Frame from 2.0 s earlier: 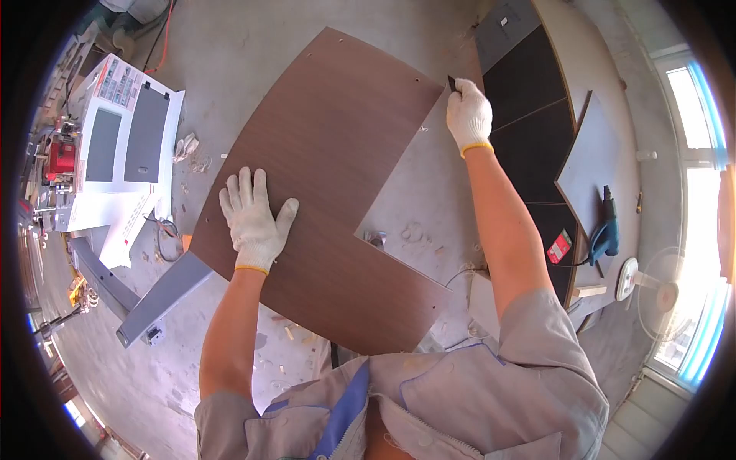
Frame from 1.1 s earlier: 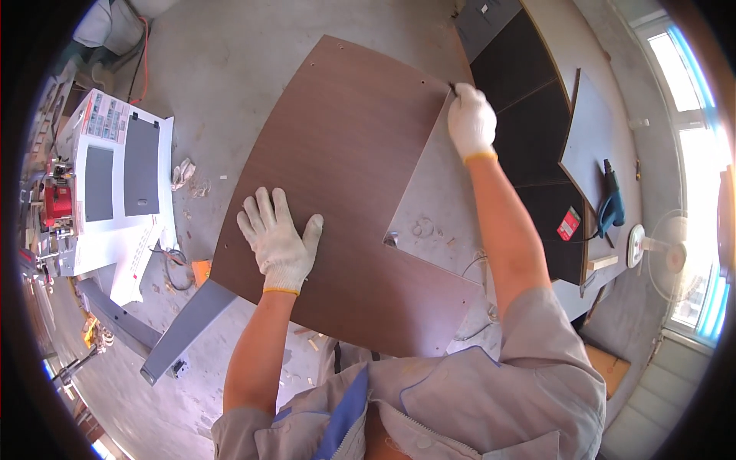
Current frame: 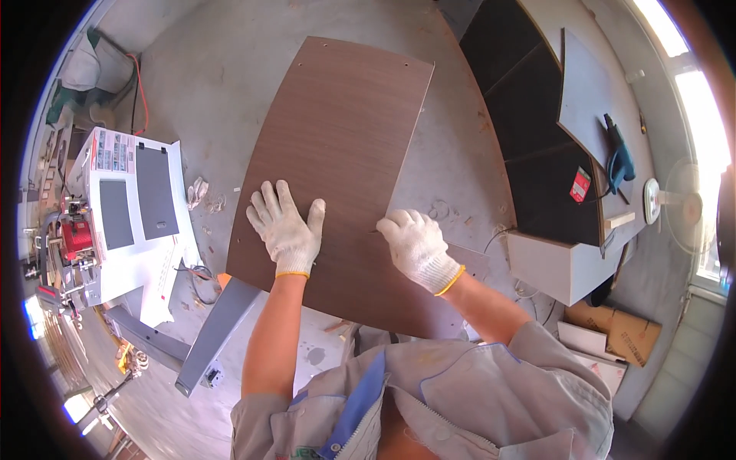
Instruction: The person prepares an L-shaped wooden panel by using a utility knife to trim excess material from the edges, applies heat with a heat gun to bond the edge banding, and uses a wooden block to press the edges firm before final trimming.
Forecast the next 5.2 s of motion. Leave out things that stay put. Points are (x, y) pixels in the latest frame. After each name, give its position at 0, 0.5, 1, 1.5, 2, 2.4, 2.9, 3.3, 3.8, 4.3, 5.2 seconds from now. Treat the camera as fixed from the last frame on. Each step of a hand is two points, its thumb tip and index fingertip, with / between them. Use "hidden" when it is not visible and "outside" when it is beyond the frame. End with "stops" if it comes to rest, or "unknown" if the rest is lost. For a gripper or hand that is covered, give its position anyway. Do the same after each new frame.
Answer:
L-shaped brown wooden panel: (337, 195) (355, 219) (352, 221) (357, 234) (334, 209) (339, 153) (317, 138) (311, 151) (326, 155) (552, 136) (333, 211)
small dark scraper blade: hidden (544, 292) (596, 250) hidden hidden hidden hidden hidden hidden hidden hidden
gray articulated support arm: (219, 333) (219, 333) (219, 333) (227, 362) (215, 348) (210, 336) (214, 327) stops
left hand: (316, 203)/(277, 184) (422, 270)/(422, 234) (402, 245)/(387, 209) (439, 241)/(414, 211) (293, 308)/(264, 285) (260, 376)/(257, 373) (255, 391)/(262, 387) (235, 372)/(241, 368) (222, 308)/(231, 286) (228, 413)/(244, 332) (256, 286)/(262, 257)
right hand: (390, 235)/(380, 227) (543, 294)/(546, 286) (590, 260)/(590, 257) (539, 211)/(548, 192) (409, 172)/(439, 178) (371, 154)/(406, 159) (346, 135)/(383, 140) (348, 156)/(383, 161) (373, 180)/(386, 198) (525, 32)/(492, 10) (527, 216)/(501, 198)

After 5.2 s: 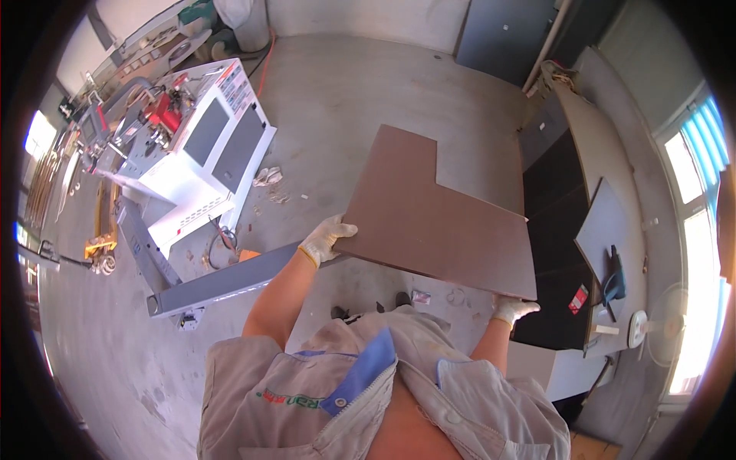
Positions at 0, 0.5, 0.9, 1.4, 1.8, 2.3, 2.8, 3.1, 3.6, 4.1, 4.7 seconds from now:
L-shaped brown wooden panel: (425, 221) (435, 226) (433, 210) (422, 194) (423, 209) (419, 205) (424, 185) (419, 182) (416, 194) (414, 211) (409, 210)
gray articulated support arm: (236, 278) (247, 267) (260, 264) (260, 264) (260, 264) (260, 264) (260, 264) (260, 264) (254, 266) (262, 265) (389, 271)
left hand: (356, 228)/(365, 218) (325, 237)/(316, 230) (275, 299)/(272, 294) (284, 357)/(282, 354) (277, 329)/(279, 328) (367, 279)/(368, 278) (386, 192)/(382, 192) (379, 205)/(377, 202) (377, 202)/(373, 199) (370, 219)/(367, 215) (380, 247)/(365, 227)
right hand: (539, 294)/(525, 278) (500, 321)/(496, 325) (500, 275)/(490, 281) (477, 258)/(471, 268) (472, 287)/(467, 295) (459, 290)/(458, 294) (443, 263)/(440, 253) (428, 282)/(425, 277) (442, 327)/(436, 316) (462, 256)/(471, 269) (505, 333)/(502, 334)

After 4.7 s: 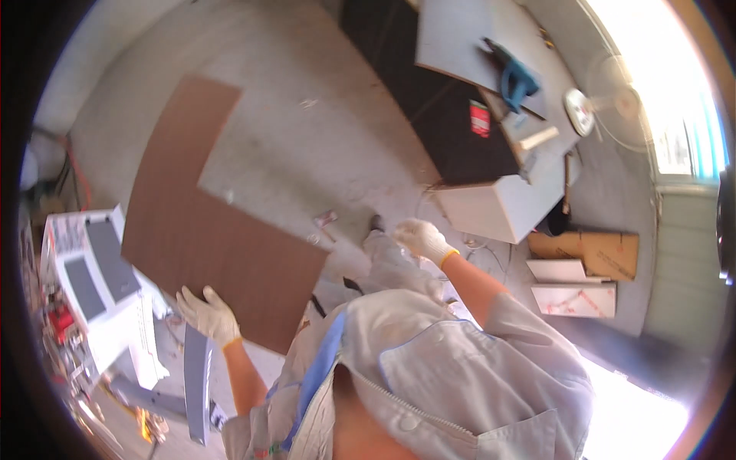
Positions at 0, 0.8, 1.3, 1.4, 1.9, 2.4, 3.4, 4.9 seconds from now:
L-shaped brown wooden panel: (195, 230) (218, 225) (203, 233) (201, 230) (202, 230) (208, 230) (208, 232) (210, 236)
slotted gray metal trimming blade: (528, 167) (539, 177) (356, 269) (348, 274) (345, 286) (347, 285) (371, 271) (347, 270)
left hand: (205, 290)/(182, 289) (314, 238)/(305, 237) (336, 240)/(316, 253) (336, 241)/(316, 253) (341, 243)/(322, 252) (366, 257)/(342, 262) (365, 259)/(351, 262) (159, 176)/(141, 188)
right hand: (397, 236)/(397, 234) (525, 191)/(529, 183) (356, 291)/(358, 286) (351, 297)/(353, 291) (338, 316)/(335, 311) (338, 318)/(337, 308) (357, 295)/(354, 296) (354, 291)/(356, 271)

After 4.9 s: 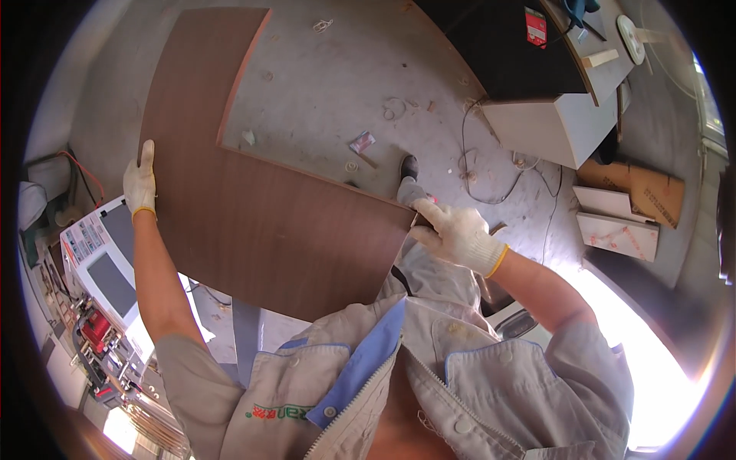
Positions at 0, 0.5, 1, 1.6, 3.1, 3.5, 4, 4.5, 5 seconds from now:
L-shaped brown wooden panel: (228, 190) (234, 196) (242, 195) (237, 203) (225, 222) (221, 216) (220, 217) (217, 214) (212, 214)
slotted gray metal trimming blade: (421, 219) (406, 215) (344, 196) (280, 180) (239, 184) (233, 181) (245, 169) (265, 108) (273, 71)
left hand: (151, 141)/(138, 161) (157, 143)/(149, 167) (160, 147)/(152, 172) (168, 155)/(156, 177) (153, 177)/(159, 197) (154, 174)/(161, 194) (151, 175)/(159, 200) stops
right hand: (417, 234)/(418, 208) (413, 225)/(410, 209) (350, 204)/(351, 188) (283, 187)/(292, 172) (242, 206)/(246, 167) (228, 200)/(242, 164) (218, 169)/(240, 146) (233, 103)/(259, 89) (249, 68)/(266, 59)

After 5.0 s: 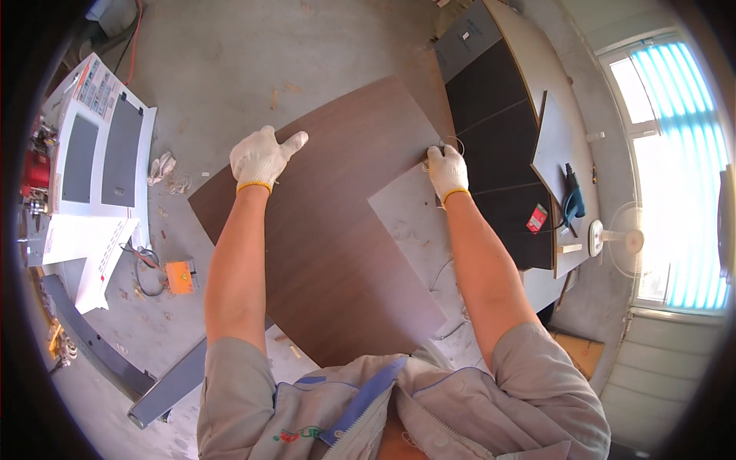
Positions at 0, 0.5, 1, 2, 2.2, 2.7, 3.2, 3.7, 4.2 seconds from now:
L-shaped brown wooden panel: (324, 213) (357, 217) (364, 236) (331, 242) (323, 237) (327, 233) (330, 239) (339, 253) (379, 240)
slotted gray metal trimming blade: (437, 167) (490, 265) (510, 312) (418, 245) (437, 223) (443, 211) (443, 216) (459, 234) (523, 300)
left hand: (306, 136)/(271, 150) (375, 175)/(366, 137) (438, 313)/(413, 307) (448, 330)/(442, 328) (441, 337)/(430, 335) (448, 335)/(431, 333) (450, 339)/(432, 337) (435, 337)/(414, 339) (412, 323)/(400, 324)
right hand: (431, 152)/(434, 155) (469, 334)/(472, 332) (500, 312)/(501, 312) (426, 218)/(420, 213) (443, 197)/(437, 194) (452, 188)/(447, 185) (452, 189)/(449, 188) (466, 216)/(460, 215) (519, 302)/(518, 301)

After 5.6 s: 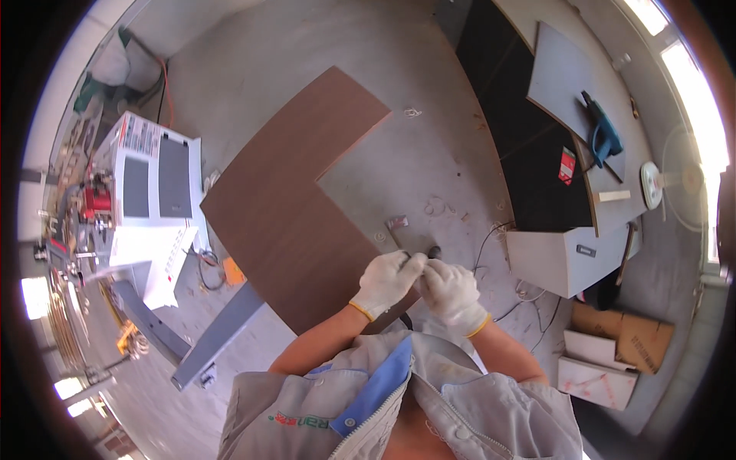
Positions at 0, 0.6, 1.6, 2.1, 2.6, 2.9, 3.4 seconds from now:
L-shaped brown wooden panel: (287, 207) (298, 223) (289, 219) (292, 226) (295, 227) (290, 233) (285, 225)
small dark scraper blade: hidden (336, 178) hidden hidden (341, 157) (376, 218) (475, 241)
left hand: (417, 259)/(411, 273) (282, 308)/(259, 311) (297, 305)/(297, 306) (297, 305)/(298, 303) (298, 305)/(298, 303) (295, 307)/(294, 304) (347, 310)/(331, 307)
right hand: (428, 283)/(428, 274) (330, 184)/(325, 179) (369, 198)/(361, 199) (391, 246)/(379, 243) (328, 170)/(325, 167) (369, 229)/(357, 227) (461, 254)/(461, 245)

